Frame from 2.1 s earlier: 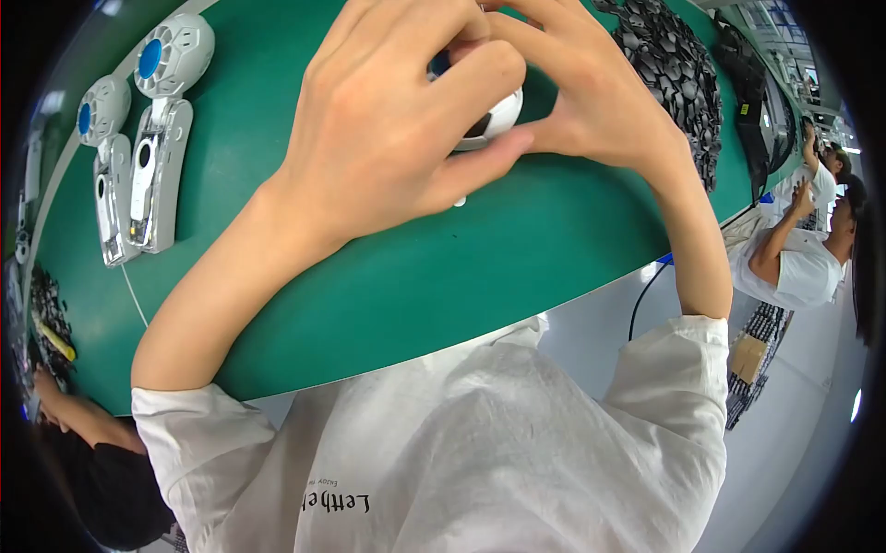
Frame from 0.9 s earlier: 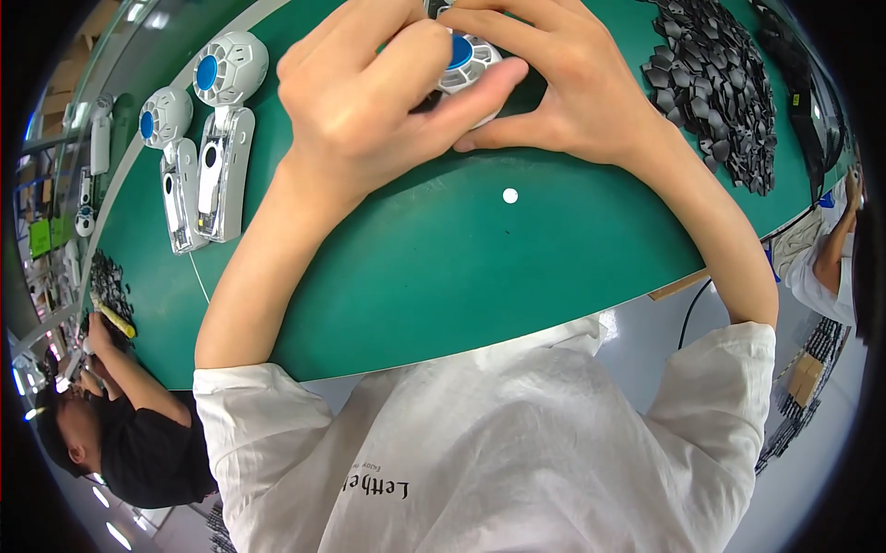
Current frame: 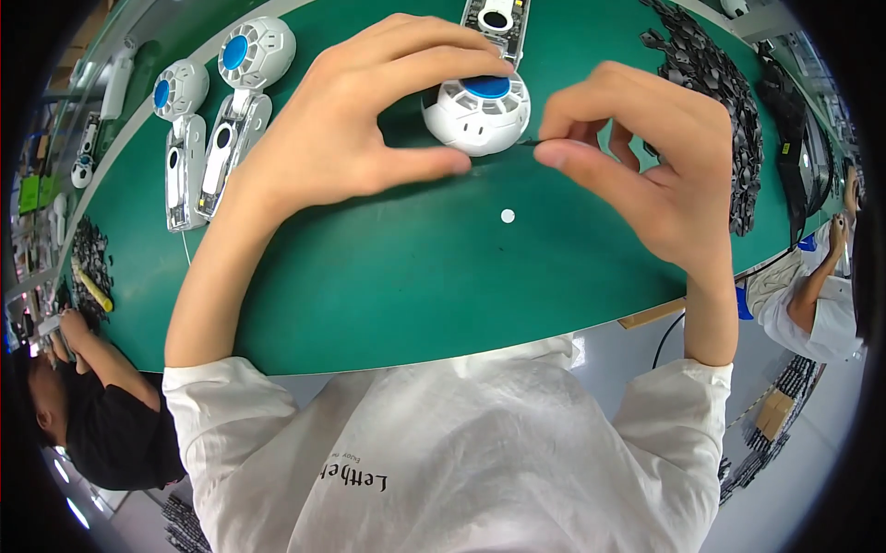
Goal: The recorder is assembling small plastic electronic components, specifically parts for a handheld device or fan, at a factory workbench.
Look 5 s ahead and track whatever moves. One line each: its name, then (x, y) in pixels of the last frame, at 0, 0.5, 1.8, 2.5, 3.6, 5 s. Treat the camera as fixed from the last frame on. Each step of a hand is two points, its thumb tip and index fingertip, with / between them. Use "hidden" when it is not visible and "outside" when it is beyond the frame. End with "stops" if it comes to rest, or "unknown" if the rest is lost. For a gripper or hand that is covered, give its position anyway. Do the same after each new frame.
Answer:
white soccer-ball handheld fan with blue cap: (478, 108) (491, 109) (489, 115) (492, 118) (495, 161) (487, 119)
black pentagon plastic panel: hidden (510, 123) (519, 140) (511, 144) (511, 185) (499, 135)
left hand: (464, 131)/(507, 57) (500, 132)/(526, 88) (491, 136)/(526, 83) (476, 151)/(514, 75) (472, 199)/(515, 134) (476, 164)/(485, 68)
right hand: (544, 148)/(549, 133) (530, 135)/(528, 126) (534, 149)/(528, 126) (497, 146)/(510, 75) (475, 210)/(488, 122) (539, 244)/(584, 222)

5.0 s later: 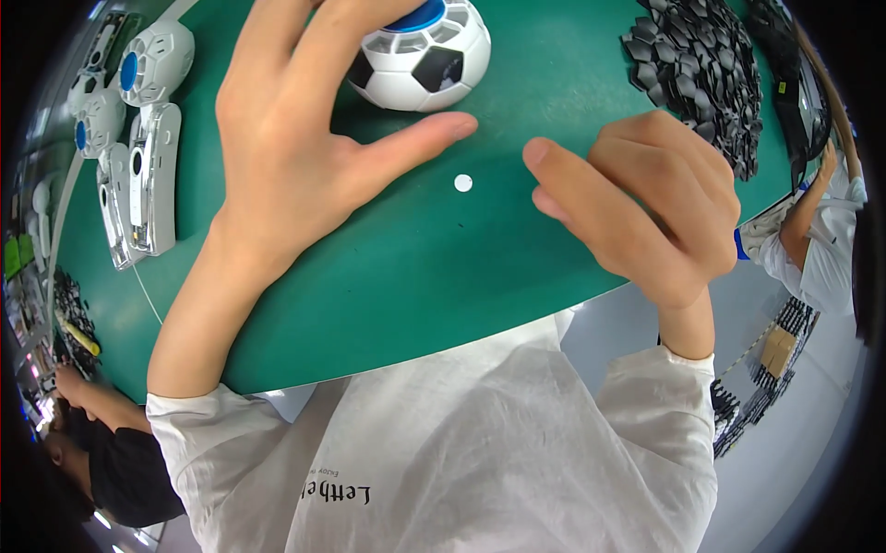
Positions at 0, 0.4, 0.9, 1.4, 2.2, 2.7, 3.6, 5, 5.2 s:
white soccer-ball handheld fan with blue cap: (418, 50) (415, 50) (306, 1) outside outside outside (252, 13) (130, 176) (127, 182)
black pentagon plastic panel: (438, 68) (444, 76) outside outside outside outside (190, 37) hidden hidden
left hand: (415, 109)/outside (387, 106)/outside (332, 77)/outside unknown
right hand: (508, 203)/(566, 171) (530, 191)/(566, 149) (560, 114)/(595, 94) (588, 143)/(613, 124) (538, 189)/(580, 147) (771, 262)/(714, 178) unknown

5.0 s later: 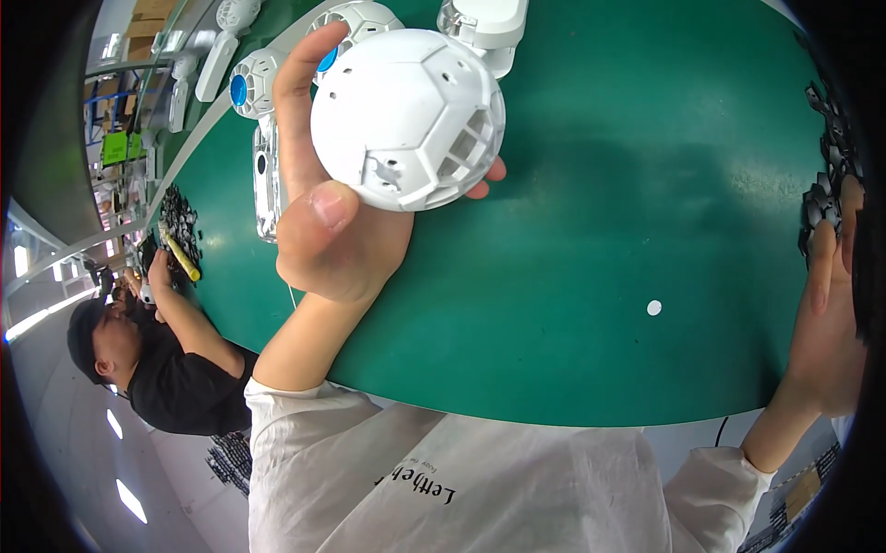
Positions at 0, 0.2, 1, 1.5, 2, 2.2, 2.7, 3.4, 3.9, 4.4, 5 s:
white soccer-ball handheld fan with blue cap: (407, 120) (391, 126) (557, 226) (578, 236) (578, 222) (581, 226) (582, 221) (551, 236) (551, 236) (589, 248) (579, 247)
black pentagon plastic panel: hidden hidden (562, 269) (578, 265) (582, 254) (586, 256) (587, 250) (536, 266) (536, 266) (575, 277) (583, 257)
left hand: (335, 201)/(357, 19) (314, 200)/(347, 27) (564, 299)/(556, 150) (578, 308)/(583, 170) (574, 301)/(602, 176) (585, 299)/(612, 175) (587, 226)/(610, 155) (534, 376)/(462, 296) (536, 260)/(482, 147) (592, 251)/(652, 145) (565, 264)/(646, 236)

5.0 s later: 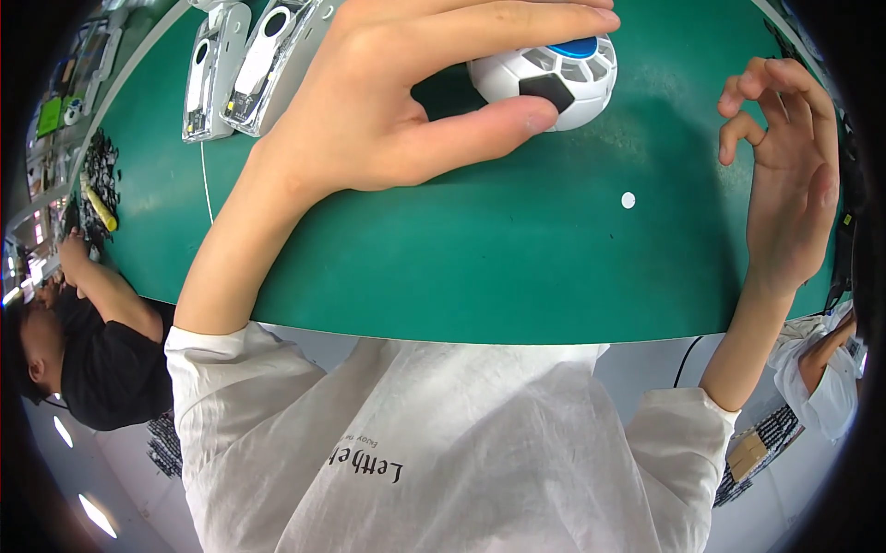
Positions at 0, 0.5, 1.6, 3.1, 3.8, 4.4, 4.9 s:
white soccer-ball handheld fan with blue cap: (545, 72) (528, 76) (532, 33) (549, 44) (522, 39) (521, 34) (504, 19)
black pentagon plastic panel: (547, 93) (531, 98) hidden (544, 62) (485, 60) (483, 53) (462, 48)
left hand: (520, 115)/(629, 43) (529, 112)/(579, 11) (553, 96)/outside (585, 130)/(600, 15) (537, 60)/(481, 37) (543, 69)/(483, 43) (532, 43)/(449, 20)
right hand: (817, 171)/(783, 78) (614, 198)/(580, 52) (266, 243)/(254, 194) outside (531, 19)/outside (528, 13)/outside (509, 2)/outside

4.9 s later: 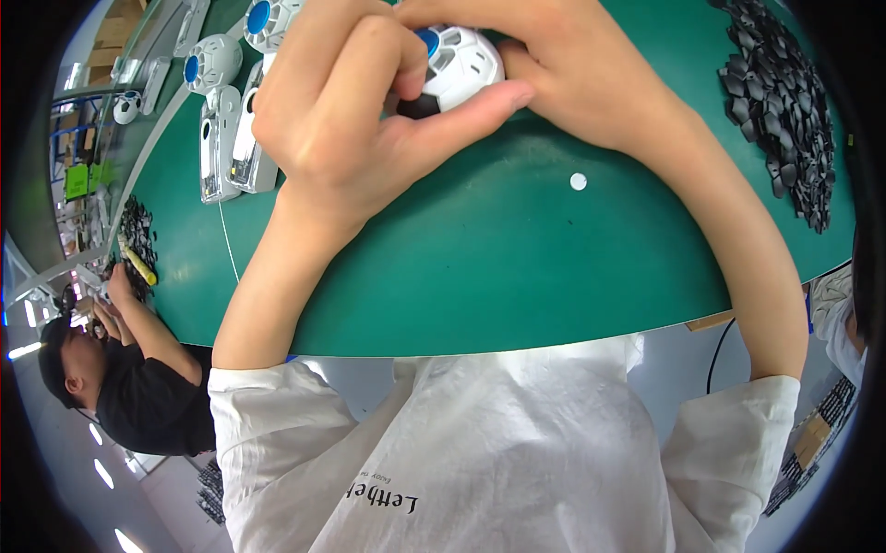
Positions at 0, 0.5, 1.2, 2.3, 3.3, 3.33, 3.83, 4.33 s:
black pentagon plastic panel: hidden hidden hidden (486, 74) (474, 243) (473, 238) (409, 151) (428, 201)
left hand: (490, 81)/(393, 85) (481, 79)/(357, 87) (518, 27)/outside (415, 106)/(411, 109) (484, 266)/(455, 238) (483, 267)/(451, 238) (417, 175)/(387, 179) (436, 219)/(405, 208)
right hand: (453, 46)/(412, 24) (491, 16)/outside (442, 28)/outside (614, 379)/(628, 139) (672, 289)/(670, 268) (671, 283)/(670, 264) (686, 356)/(726, 343) (743, 309)/(778, 291)

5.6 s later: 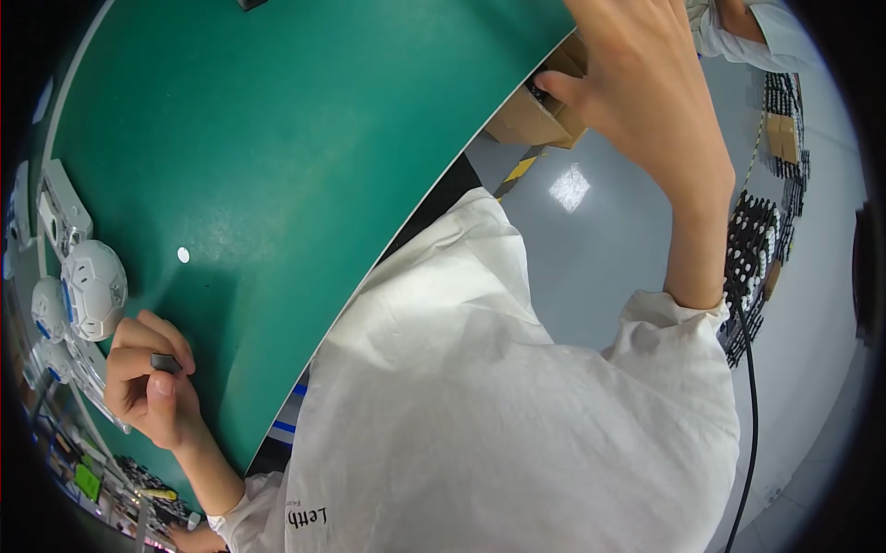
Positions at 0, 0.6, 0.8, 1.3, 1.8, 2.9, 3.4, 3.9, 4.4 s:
black pentagon plastic panel: (165, 364) (158, 362) (161, 368) (162, 367) (166, 370) (198, 370) (189, 360) (179, 365) (176, 362)
left hand: (165, 377)/(168, 369) (156, 378)/(160, 367) (160, 380)/(163, 370) (160, 380)/(165, 369) (162, 385)/(168, 372) (192, 373)/(195, 366) (185, 372)/(189, 360) (177, 374)/(181, 362) (172, 376)/(174, 363)
right hand: (548, 46)/outside (634, 16)/outside outside (615, 2)/outside unknown

